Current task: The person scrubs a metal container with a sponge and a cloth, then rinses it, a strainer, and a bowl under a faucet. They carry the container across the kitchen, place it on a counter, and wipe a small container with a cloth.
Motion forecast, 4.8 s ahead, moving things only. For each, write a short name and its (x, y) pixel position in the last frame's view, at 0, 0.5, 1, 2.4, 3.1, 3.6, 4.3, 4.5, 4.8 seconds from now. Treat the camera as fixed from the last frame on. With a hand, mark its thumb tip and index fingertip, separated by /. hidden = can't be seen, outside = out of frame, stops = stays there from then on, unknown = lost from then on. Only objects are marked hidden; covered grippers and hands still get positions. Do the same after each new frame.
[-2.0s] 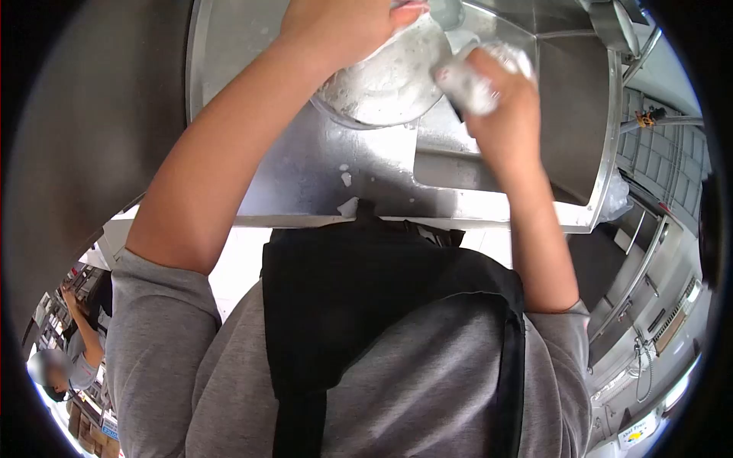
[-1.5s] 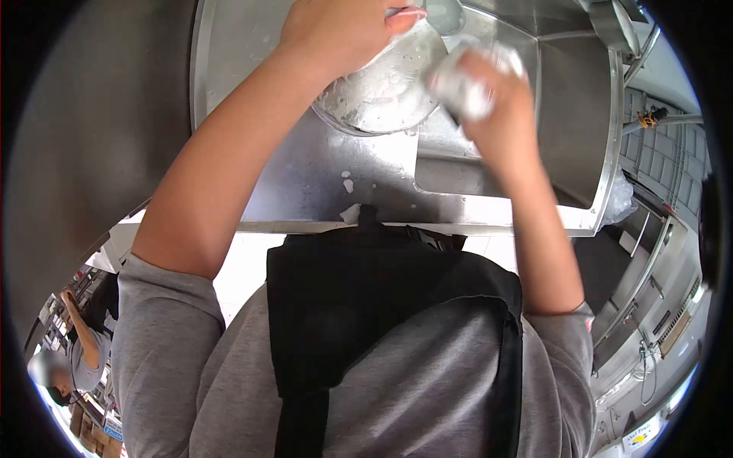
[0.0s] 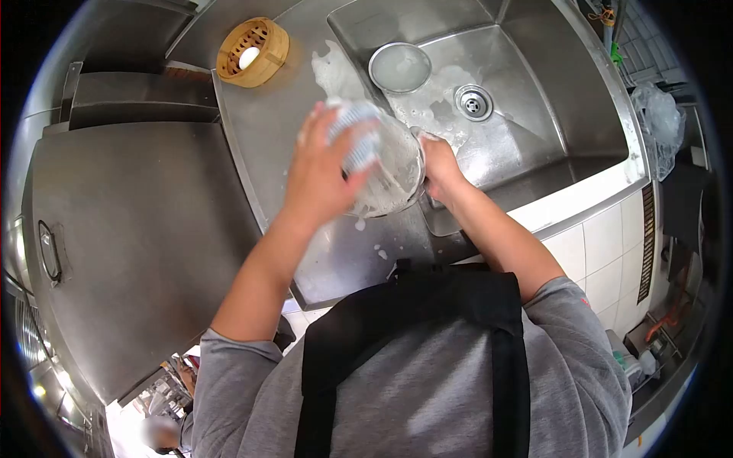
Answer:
round metal container: (376, 168) (372, 161) (371, 171) (377, 161) (397, 149) (390, 153) (391, 153) (396, 150) (384, 152)
soapy sponge and cloth: (354, 135) (399, 165) (392, 147) (344, 127) (370, 193) (337, 147) (324, 125) stops
left hand: (376, 161)/(378, 121) (398, 193)/(420, 156) (397, 181)/(414, 142) (355, 153)/(354, 115) (372, 223)/(381, 196) (345, 178)/(349, 145) (332, 144)/(325, 115) (331, 145)/(319, 116) (331, 145)/(316, 117)
right hand: (414, 129)/(401, 135) (413, 130)/(402, 139) (407, 139)/(398, 144) (401, 129)/(393, 133) (413, 123)/(393, 121) (409, 125)/(390, 121) (406, 125)/(391, 123) (405, 123)/(389, 121) (388, 130)/(389, 112)

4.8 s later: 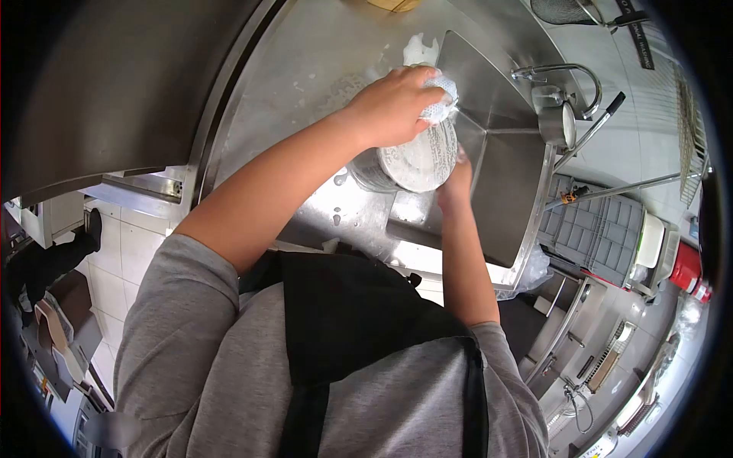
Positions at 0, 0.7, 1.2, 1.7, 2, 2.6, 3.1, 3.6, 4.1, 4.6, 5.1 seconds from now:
round metal container: (408, 147) (400, 143) (388, 138) (399, 138) (393, 135) (389, 137) (390, 134) stops
soapy sponge and cloth: (436, 98) (448, 181) (459, 192) (449, 178) (436, 180) (458, 122) (475, 136) (477, 170) (447, 95) (431, 135) (451, 175)
left hand: (423, 115)/(446, 94) (418, 199)/(458, 196) (438, 186)/(472, 188) (423, 167)/(461, 173) (406, 171)/(449, 174) (436, 131)/(469, 125) (455, 139)/(486, 141) (458, 174)/(487, 175) (428, 106)/(459, 94) (397, 144)/(442, 143) (418, 159)/(457, 161)
right hand: (438, 141)/(438, 129) (447, 150)/(429, 137) (423, 142)/(414, 134) (438, 138)/(425, 130) (426, 136)/(416, 131) (423, 133)/(416, 132) (424, 135)/(415, 134) (432, 138)/(423, 133) (423, 140)/(415, 133) stops

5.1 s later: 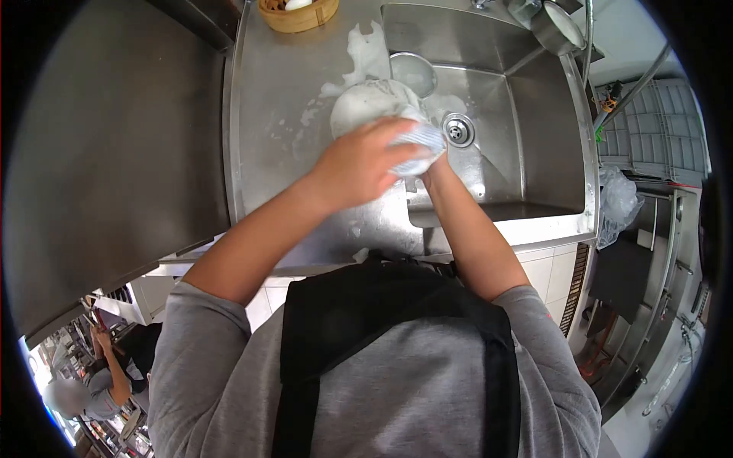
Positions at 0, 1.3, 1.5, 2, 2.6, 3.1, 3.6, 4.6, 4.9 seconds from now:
round metal container: (379, 128) (378, 133) (377, 132) (377, 135) (372, 135) (375, 139) (373, 142) (367, 137) (370, 146)
soapy sponge and cloth: (416, 148) (400, 147) (404, 139) (373, 136) (401, 154) (415, 115) (434, 112) (434, 148) (391, 111)
left hand: (375, 149)/(411, 131) (366, 163)/(406, 145) (363, 156)/(401, 135) (346, 157)/(382, 134) (364, 168)/(408, 154) (377, 127)/(418, 107) (406, 140)/(445, 126) (406, 161)/(440, 151) (364, 138)/(399, 118)
right hand: (411, 118)/(399, 113) (414, 120)/(405, 117) (417, 121)/(406, 118) (414, 124)/(403, 118) (412, 124)/(404, 126) (414, 121)/(406, 125) (411, 123)/(403, 122) (420, 124)/(408, 123) (410, 121)/(403, 129)

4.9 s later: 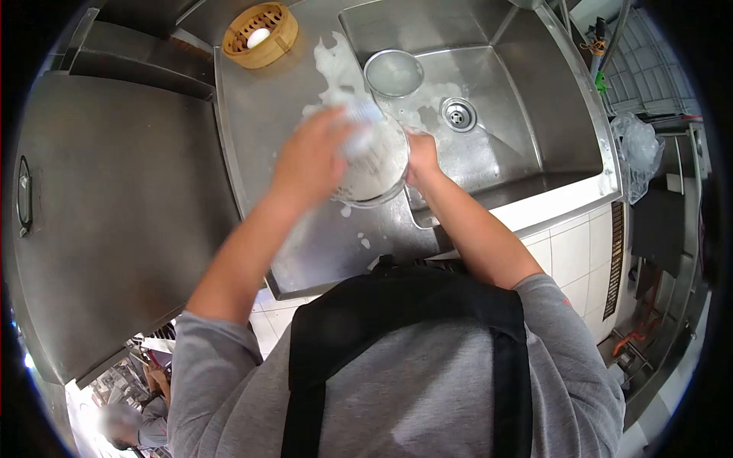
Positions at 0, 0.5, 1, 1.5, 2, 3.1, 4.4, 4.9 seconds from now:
soapy sponge and cloth: (359, 124) (316, 132) (356, 158) (389, 130) (367, 105) (422, 153) (359, 138) (325, 131)
left hand: (341, 157)/(366, 128) (314, 169)/(334, 139) (333, 193)/(367, 173) (348, 154)/(382, 132) (352, 123)/(376, 102) (383, 154)/(422, 138) (330, 175)/(369, 152) (314, 164)/(338, 139)

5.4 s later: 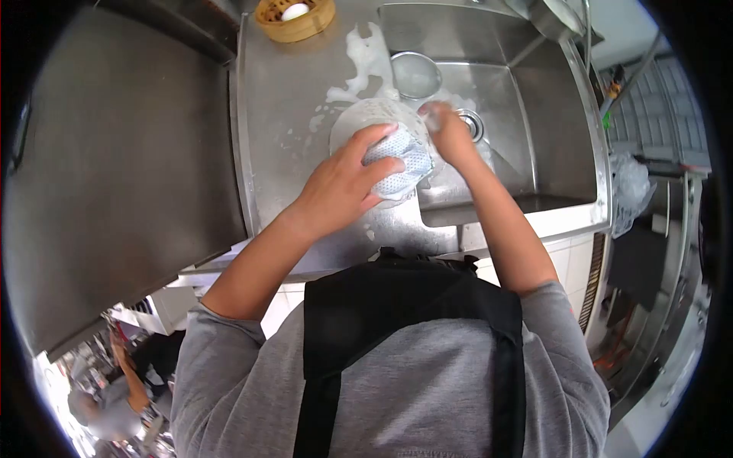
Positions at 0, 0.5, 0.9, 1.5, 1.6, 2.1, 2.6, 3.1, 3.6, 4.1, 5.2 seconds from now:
round metal container: (379, 147) (361, 158) (358, 158) (336, 143) (334, 142) (331, 144) (332, 141) (333, 137) (335, 138) (336, 148) (348, 153)
soapy sponge and cloth: (397, 160) (379, 161) (364, 133) (383, 127) (380, 123) (331, 89) (332, 82) (355, 89) (332, 125) (356, 130) (365, 191)
left hand: (370, 191)/(401, 160) (359, 186)/(348, 110) (369, 171)/(309, 123) (377, 179)/(366, 166) (369, 173)/(361, 159) (362, 172)/(358, 170) (364, 173)/(358, 173) (362, 171)/(357, 172) (359, 174)/(354, 169) (299, 94)/(289, 94) (352, 113)/(340, 101)
right hand: (419, 117)/(422, 108) (381, 183)/(356, 153) (352, 147)/(345, 106) (367, 146)/(374, 106) (363, 139)/(367, 98) (322, 106)/(318, 80) (322, 104)/(319, 78) (349, 110)/(341, 84) (336, 140)/(318, 119) (357, 147)/(342, 124) (371, 203)/(355, 177)

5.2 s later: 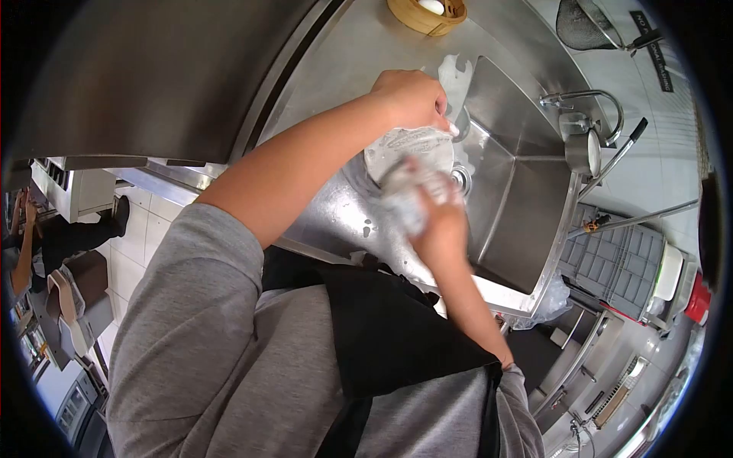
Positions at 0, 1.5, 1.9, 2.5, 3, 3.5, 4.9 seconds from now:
soapy sponge and cloth: (412, 197) (446, 170) (420, 161) (417, 180) (444, 200) (404, 165) (445, 180)
left hand: (442, 128)/(434, 109) (448, 123)/(446, 101) (448, 123)/(450, 102) (448, 125)/(446, 108) (452, 129)/(446, 111) (450, 130)/(446, 113) (425, 78)/(431, 72)
right hand: (407, 210)/(413, 181) (444, 187)/(447, 156) (422, 184)/(423, 152) (422, 196)/(413, 174) (436, 216)/(435, 188) (409, 188)/(395, 162) (442, 198)/(442, 168)

